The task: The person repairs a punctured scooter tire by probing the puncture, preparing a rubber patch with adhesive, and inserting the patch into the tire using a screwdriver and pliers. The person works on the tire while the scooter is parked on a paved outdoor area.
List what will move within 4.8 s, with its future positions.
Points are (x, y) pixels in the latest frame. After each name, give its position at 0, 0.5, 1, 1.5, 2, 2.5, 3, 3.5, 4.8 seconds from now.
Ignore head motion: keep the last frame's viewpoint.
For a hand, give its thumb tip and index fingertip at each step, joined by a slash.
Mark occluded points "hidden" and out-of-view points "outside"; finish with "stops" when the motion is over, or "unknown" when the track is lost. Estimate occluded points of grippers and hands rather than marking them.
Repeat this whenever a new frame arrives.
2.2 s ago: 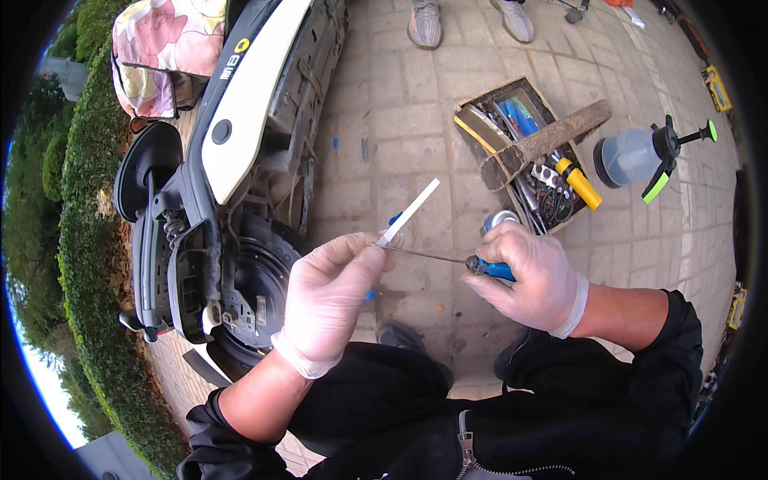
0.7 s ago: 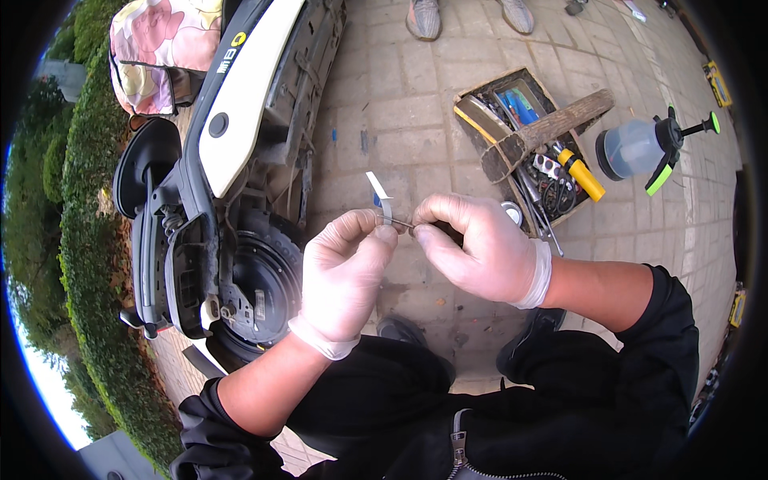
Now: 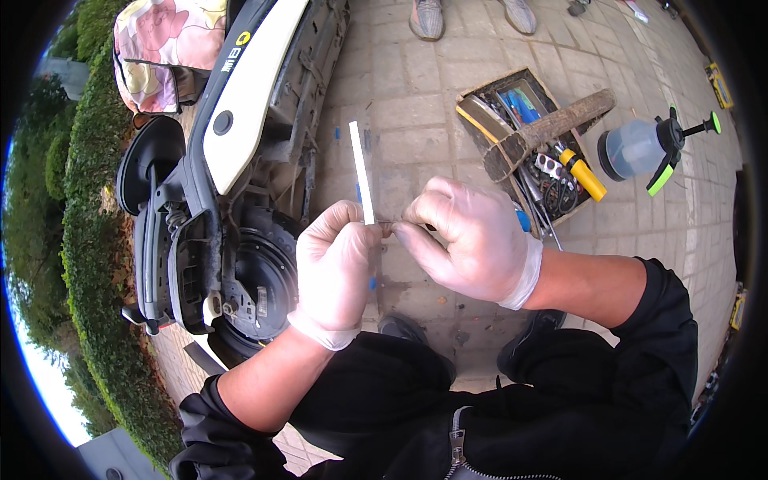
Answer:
gray rubber tire repair strip: (362, 178) (412, 173) (414, 212) (424, 218) (430, 231) (429, 227) (427, 231) (421, 246) (430, 246)
blue-handled plug insertion tool: (462, 228) (461, 208) (481, 240) (478, 244) (483, 244) (481, 248) (482, 246) (477, 263) (481, 257)
blue backing film: (359, 192) (396, 188) hidden hidden hidden (431, 248) (423, 258) (413, 269) (419, 262)
left hand: (377, 229)/(387, 229) (399, 245)/(389, 219) (412, 259)/(414, 230) (417, 272)/(425, 242) (427, 301)/(440, 241) (403, 286)/(426, 237) (403, 286)/(428, 241) (397, 285)/(404, 260) (410, 281)/(412, 260)
right hand: (410, 224)/(422, 220) (432, 212)/(447, 206) (444, 250)/(458, 241) (455, 255)/(471, 248) (465, 266)/(477, 261) (459, 266)/(473, 257) (455, 266)/(467, 263) (454, 281)/(469, 270) (450, 280)/(461, 282)

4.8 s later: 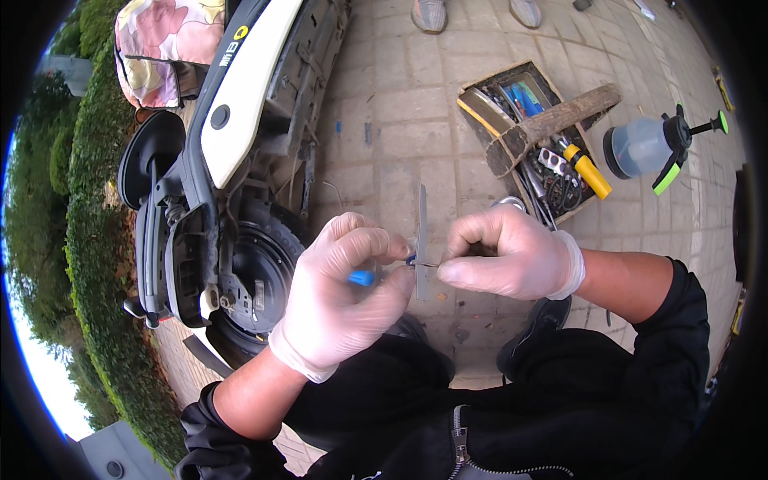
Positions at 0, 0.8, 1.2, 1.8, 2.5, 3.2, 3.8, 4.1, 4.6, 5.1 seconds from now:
gray rubber tire repair strip: (422, 242) (412, 211) (389, 203) (399, 219) (395, 270) (410, 247) (402, 244) (402, 250) (400, 248) (346, 195)
blue-handled plug insertion tool: (476, 254) (470, 238) (462, 229) (471, 234) (459, 271) (469, 255) (467, 255) (465, 258) (463, 250) hidden
blue backing film: (410, 258) (417, 141) (371, 130) (389, 151) (374, 218) (351, 153) hidden hidden hidden hidden
left hand: (402, 278)/(403, 257) (404, 276)/(410, 276) (388, 289)/(408, 301) (393, 309)/(401, 308) (369, 248)/(368, 184) (335, 205)/(342, 188) (406, 280)/(407, 257) (403, 283)/(401, 266) (400, 286)/(407, 253) (362, 228)/(361, 204)
right hand: (443, 277)/(454, 280) (437, 244)/(454, 244) (419, 235)/(433, 230) (434, 239)/(448, 236) (434, 289)/(452, 276) (448, 262)/(468, 261) (434, 264)/(454, 262) (425, 279)/(439, 282) (425, 267)/(442, 277) (396, 242)/(409, 232)

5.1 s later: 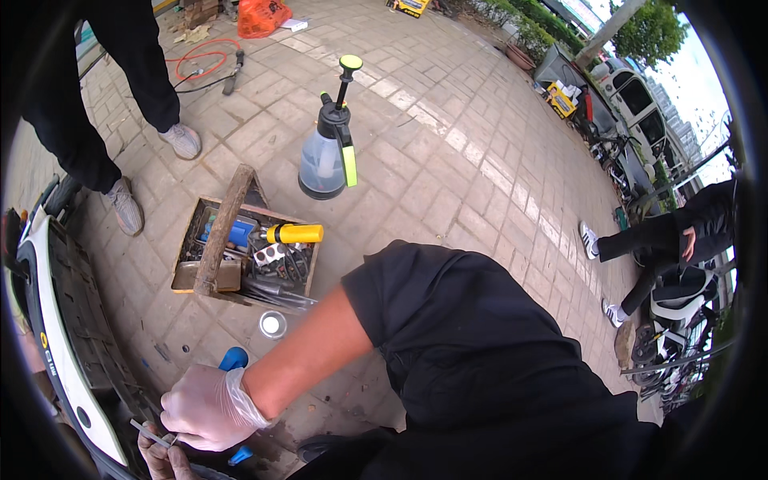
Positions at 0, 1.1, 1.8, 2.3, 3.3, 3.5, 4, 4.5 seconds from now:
gray rubber tire repair strip: (151, 434) hidden (137, 388) (281, 290) (281, 287) (278, 290) (275, 310) (276, 319)
blue-handled plug insertion tool: hidden hidden (223, 378) (330, 305) (331, 304) (328, 307) (328, 314) (324, 321)
metal glue can cap with brush: (272, 324) (272, 324) (272, 324) (272, 324) (262, 331) (254, 345) (247, 358) (248, 349)
left hand: (174, 444)/(164, 431) (183, 419)/(164, 395) (155, 407)/(154, 399) (288, 336)/(260, 323) (272, 333)/(254, 333) (266, 348)/(248, 349) (258, 364)/(240, 364) (262, 356)/(239, 357)
right hand: (193, 437)/(195, 425) (192, 411)/(201, 402) (234, 394)/(244, 389) (333, 316)/(332, 302) (329, 311)/(331, 305) (327, 311)/(329, 306) (328, 320)/(330, 312) (328, 327)/(329, 318)

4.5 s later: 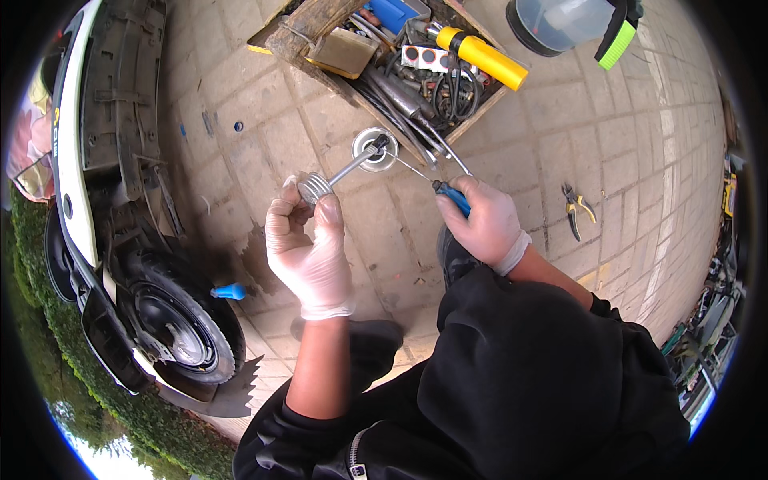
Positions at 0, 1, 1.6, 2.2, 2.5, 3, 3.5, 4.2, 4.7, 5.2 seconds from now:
gray rubber tire repair strip: (383, 146) (382, 134) (401, 123) (385, 133) (377, 140) (376, 140) (378, 134) (393, 117) (399, 113) (404, 109)
blue-handled plug insertion tool: (445, 190) (449, 187) (457, 190) (459, 202) (445, 207) (440, 208) (443, 203) (448, 197) (456, 193) (468, 186)
metal glue can cap with brush: (314, 187) (323, 187) (320, 187) (314, 194) (286, 201) (308, 184) (308, 193) (313, 190) (314, 194) (319, 195)
left hand: (331, 199)/(295, 182) (340, 195)/(305, 182) (336, 195)/(302, 180) (326, 201)/(297, 187) (294, 211)/(273, 191) (334, 199)/(276, 173) (333, 205)/(283, 183) (339, 204)/(286, 179) (340, 208)/(286, 184) (340, 206)/(294, 181)
right hand: (445, 201)/(454, 190) (445, 197)/(455, 187) (457, 187)/(453, 205) (459, 196)/(448, 209) (447, 197)/(436, 218) (442, 200)/(435, 221) (445, 192)/(434, 217) (452, 185)/(436, 208) (465, 171)/(442, 210) (479, 160)/(450, 202)

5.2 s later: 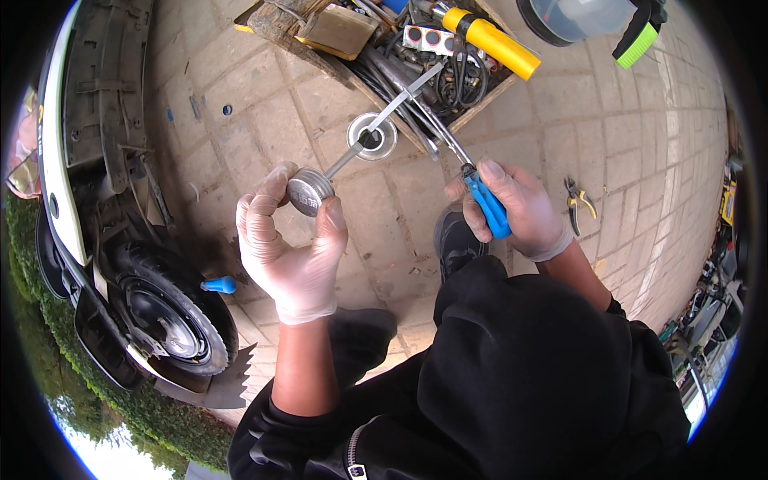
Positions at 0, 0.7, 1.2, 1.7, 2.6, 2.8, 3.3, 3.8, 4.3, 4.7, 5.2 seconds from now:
gray rubber tire repair strip: (406, 95) (416, 90) (191, 202) (205, 231) outside (439, 117) (221, 270) (201, 277) (197, 282) (199, 280) (203, 279)
blue-handled plug insertion tool: (473, 181) (487, 186) (248, 243) (252, 271) (531, 78) (481, 190) (271, 252) (252, 260) (238, 268) (230, 263) (224, 268)
blue-handled tire probe: (218, 284) (218, 284) (218, 284) (230, 287) (455, 26) hidden hidden hidden hidden hidden hidden
metal glue can cap with brush: (310, 192) (371, 136) stops
left hand: (334, 200)/(283, 174) (386, 146)/(365, 130) (316, 334)/(305, 314) (222, 310)/(190, 306) (201, 299)/(186, 294) (199, 305)/(187, 294) (210, 303)/(185, 299) stops
right hand: (486, 155)/(452, 197) (499, 159)/(464, 197) (226, 265)/(246, 262) (236, 289)/(253, 296) (499, 70)/(488, 68) (435, 196)/(436, 169) (268, 260)/(276, 245) (248, 269)/(256, 257) (236, 277)/(239, 261) (219, 264)/(240, 265) (227, 273)/(229, 260)

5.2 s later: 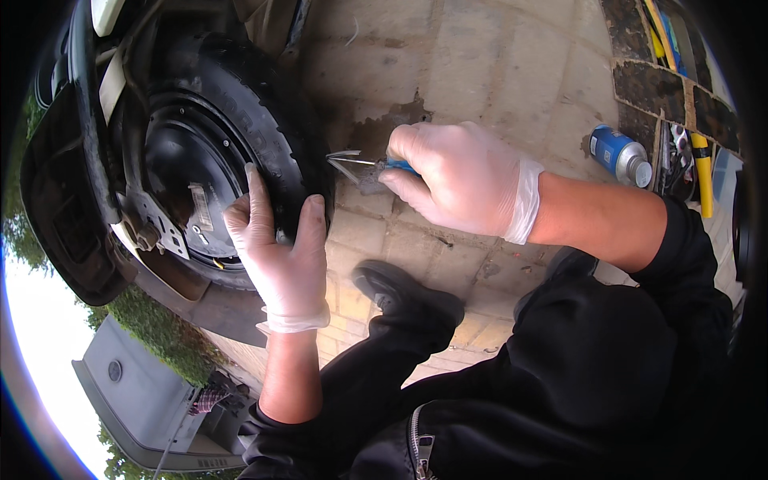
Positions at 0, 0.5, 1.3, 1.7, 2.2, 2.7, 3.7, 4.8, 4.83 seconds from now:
gray rubber tire repair strip: (336, 161) (336, 160) (332, 152) (339, 164) (345, 164) (345, 170) (344, 178) (339, 187) (339, 187)
blue-handled plug insertion tool: (392, 166) (396, 176) (352, 168) (375, 159) (388, 170) (360, 187) (359, 163) (394, 196) (401, 199)
left hand: (315, 200)/(255, 169) (313, 201)/(253, 168) (315, 201)/(255, 172) (329, 202)/(257, 174) (329, 202)/(260, 173) (327, 206)/(260, 177) (329, 211)/(265, 182) (325, 216)/(263, 187) (323, 216)/(262, 188)
right hand: (393, 175)/(410, 159) (401, 191)/(408, 177) (359, 169)/(362, 195) (398, 176)/(414, 157) (388, 191)/(394, 172) (351, 201)/(359, 209) (368, 175)/(401, 173) (379, 212)/(409, 218) (388, 215)/(413, 229)

